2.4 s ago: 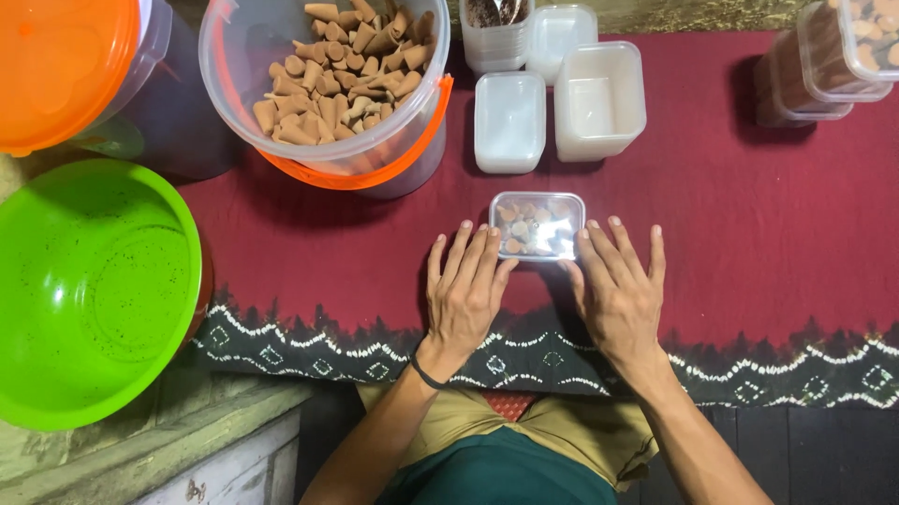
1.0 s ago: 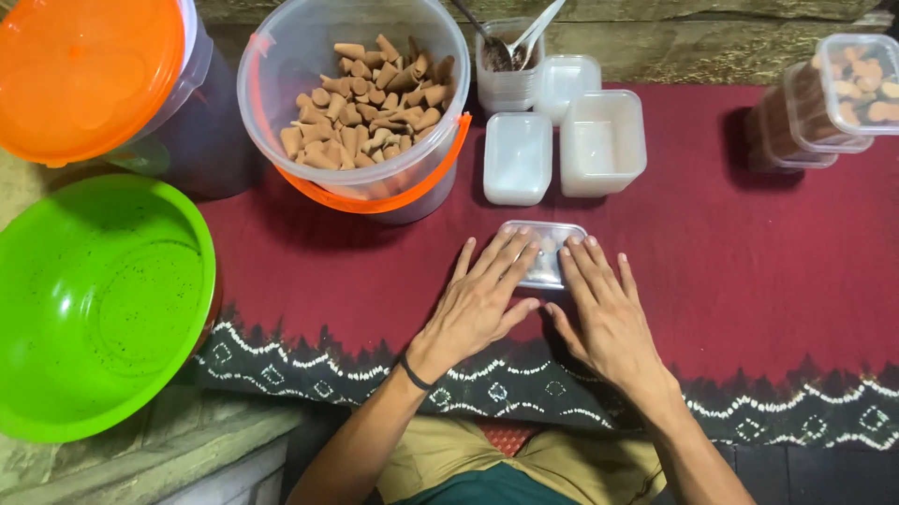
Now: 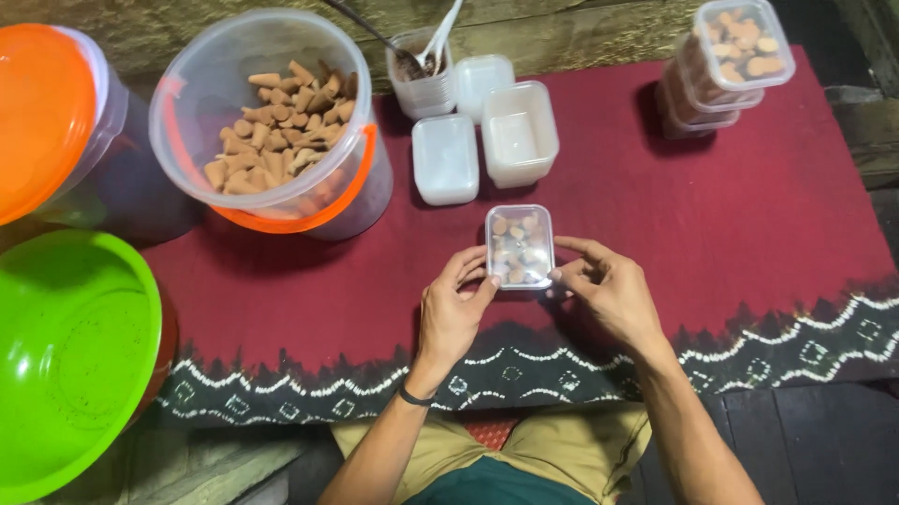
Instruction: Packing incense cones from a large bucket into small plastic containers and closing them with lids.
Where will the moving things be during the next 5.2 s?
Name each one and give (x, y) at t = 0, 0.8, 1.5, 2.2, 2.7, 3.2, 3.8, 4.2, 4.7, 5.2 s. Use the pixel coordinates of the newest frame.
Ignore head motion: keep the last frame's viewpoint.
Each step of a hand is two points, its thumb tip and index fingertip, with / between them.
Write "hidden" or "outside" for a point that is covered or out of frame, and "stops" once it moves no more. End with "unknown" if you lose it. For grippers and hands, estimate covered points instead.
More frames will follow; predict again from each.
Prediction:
lidded clear container of incense cones: (518, 248) (638, 118) (628, 109) stops
open clear plastic container: (520, 128) (520, 128) (520, 128) (520, 128) (520, 128) (520, 128) (513, 125) (513, 122) (514, 117) (530, 109)
left hand: (496, 282)/(486, 249) (621, 154)/(611, 121) (613, 139)/(604, 110) (617, 136)/(607, 108) (589, 219)/(594, 210) (494, 174)/(480, 143) (503, 189)/(481, 144) (507, 194)/(482, 139) (510, 200)/(480, 139) (517, 204)/(490, 139)
right hand: (551, 279)/(551, 242) (679, 144)/(683, 131) (669, 146)/(672, 132) (665, 149)/(669, 133) (666, 158)/(677, 139) (550, 139)/(556, 124) (538, 156)/(551, 125) (536, 161)/(552, 123) (540, 155)/(556, 119) (555, 158)/(578, 117)

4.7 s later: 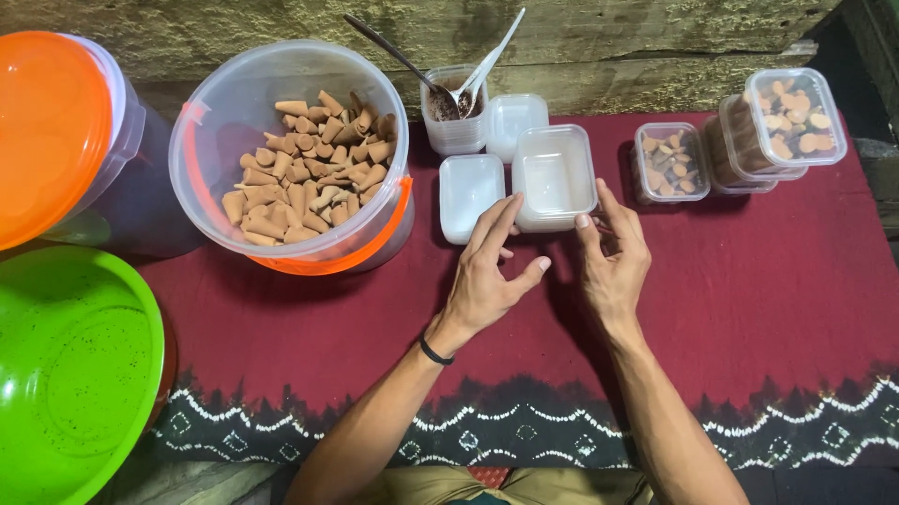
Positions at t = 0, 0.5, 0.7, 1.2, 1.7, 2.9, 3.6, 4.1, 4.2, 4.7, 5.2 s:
open clear plastic container: (553, 173) (576, 174) (573, 192) (528, 279) (507, 317) (489, 322) stops
left hand: (545, 264)/(519, 198) (556, 276)/(536, 208) (545, 289)/(538, 240) (480, 299)/(467, 219) (477, 373)/(476, 265) (461, 348)/(468, 295) (274, 164)/(268, 147) (319, 183)/(316, 178) (320, 183)/(319, 176) (302, 166)/(284, 162) (291, 147)/(272, 143)
right hand: (579, 217)/(600, 183) (601, 232)/(629, 192) (613, 241)/(633, 200) (576, 251)/(569, 238) (526, 286)/(503, 275) (509, 297)/(513, 301) (367, 167)/(369, 154) (359, 170)/(366, 158) (351, 179)/(361, 168) (354, 184)/(360, 177) (328, 170)/(344, 148)

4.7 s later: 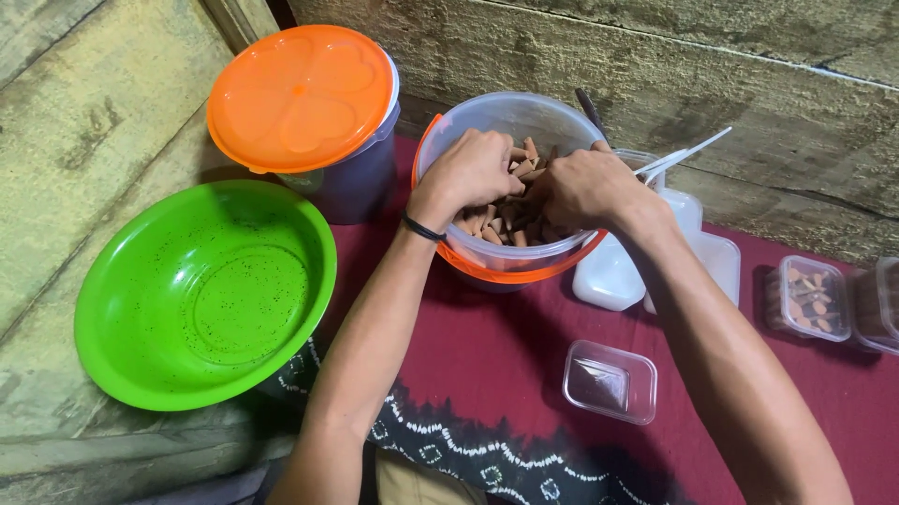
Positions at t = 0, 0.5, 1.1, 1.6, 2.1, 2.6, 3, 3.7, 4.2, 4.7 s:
open clear plastic container: (610, 382) (610, 382) (610, 382) (610, 382) (622, 396) (614, 396) stops
light brown incense cone: hidden hidden hidden (598, 337) (603, 329) (647, 326) (647, 320) (641, 326) (660, 336) (637, 353)
dark brown incense cone: hidden hidden (702, 252) (676, 361) (677, 374) (671, 376) (666, 370) (689, 370) (705, 352) (676, 360)
left hand: (515, 187)/(498, 180) (515, 170)/(498, 162) (567, 245)/(557, 242) (577, 344)/(573, 339) (587, 334)/(584, 329) (628, 329)/(628, 323) (625, 325)/(622, 318) (621, 328)/(620, 319) (642, 345)/(640, 330) (623, 347)/(632, 343)
right hand: (547, 215)/(549, 212) (531, 197)/(543, 185) (697, 257)/(711, 250) (682, 360)/(689, 350) (683, 366)/(685, 362) (667, 368)/(668, 363) (673, 364)/(676, 357) (703, 361)/(707, 355) (703, 351)/(711, 342) (674, 363)/(686, 356)

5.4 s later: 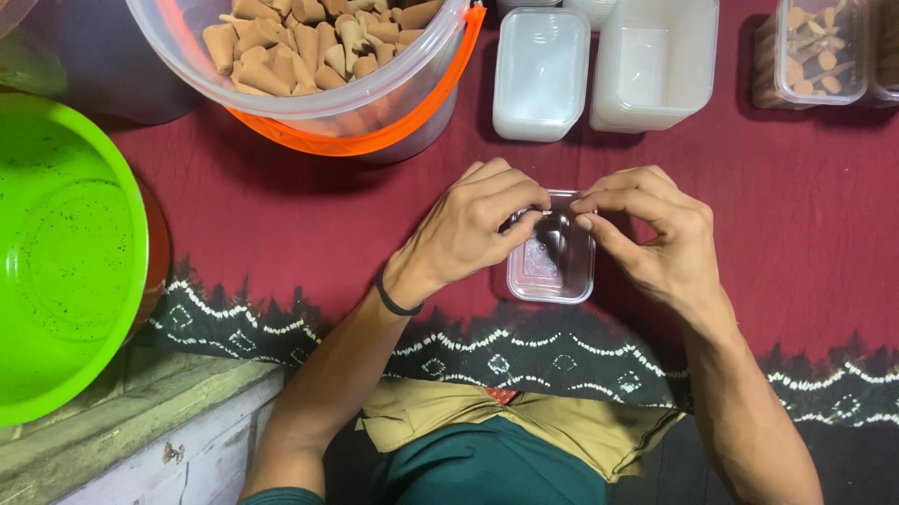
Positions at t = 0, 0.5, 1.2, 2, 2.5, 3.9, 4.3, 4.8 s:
left hand: (536, 212)/(547, 208) (535, 212)/(543, 210) (536, 207)/(544, 208) (530, 212)/(534, 219) (525, 207)/(527, 216) (524, 202)/(533, 203) stops

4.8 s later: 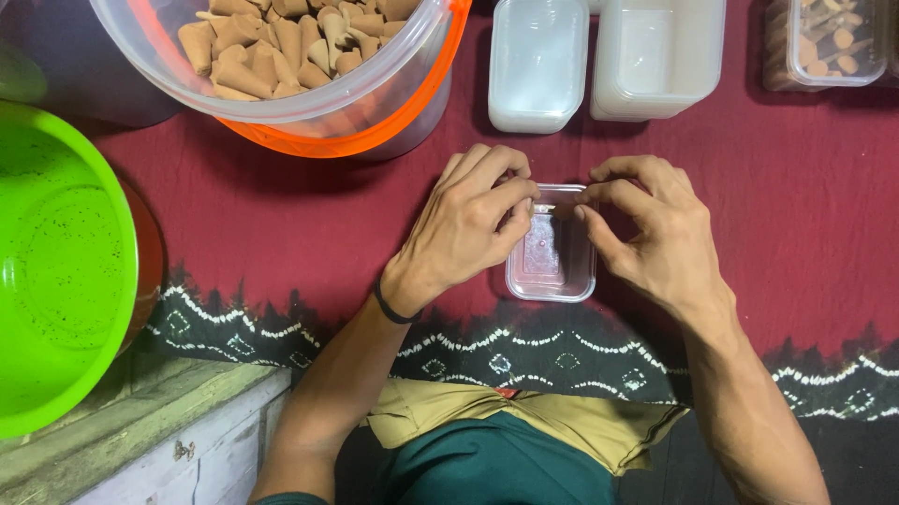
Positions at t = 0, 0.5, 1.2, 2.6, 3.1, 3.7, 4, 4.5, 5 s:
light brown incense cone: hidden hidden hidden hidden hidden (549, 206) (550, 207) (554, 207) (528, 215)
left hand: (519, 200)/(529, 199) (525, 201)/(530, 197) (538, 205)/(544, 204) (539, 203)/(545, 202) (540, 206)/(546, 202) (534, 195)/(541, 190) (530, 187)/(529, 182) (530, 192)/(531, 189) (531, 200)/(524, 183)
right hand: (582, 207)/(588, 204) (583, 207)/(588, 202) (580, 208)/(587, 203) (581, 208)/(585, 206) (579, 206)/(585, 202) (566, 216)/(576, 190) (551, 228)/(568, 207) (565, 216)/(575, 196) (531, 221)/(537, 201)

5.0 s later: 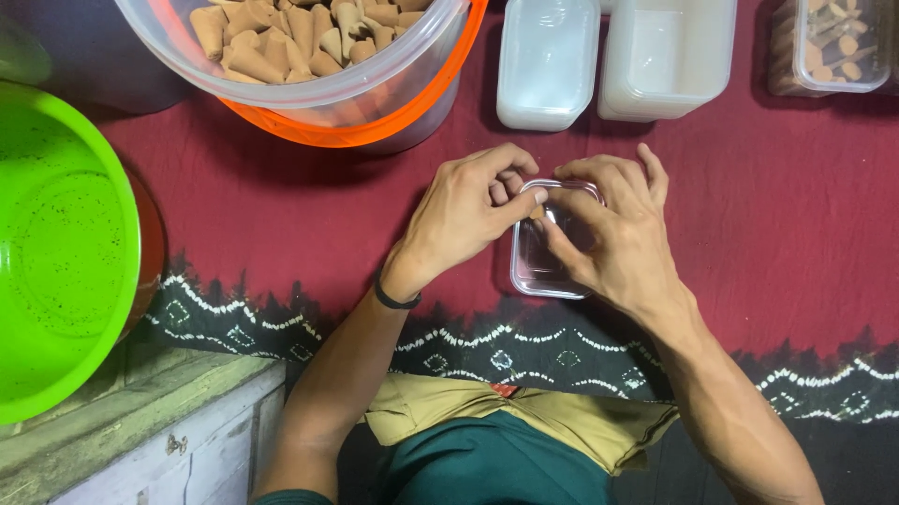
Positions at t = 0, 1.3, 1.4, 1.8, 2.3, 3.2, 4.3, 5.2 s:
left hand: (540, 196)/(534, 180) (538, 199)/(532, 186) (538, 197)/(531, 184) (542, 199)/(536, 181) (538, 199)/(536, 183) (538, 191)/(531, 187) (546, 197)/(534, 199) (550, 194)/(533, 199)
right hand: (540, 217)/(546, 197) (536, 220)/(546, 190) (535, 219)/(546, 187) (539, 218)/(540, 190) (541, 217)/(538, 195) (560, 232)/(538, 218) (566, 225)/(555, 210) (552, 217)/(553, 196)

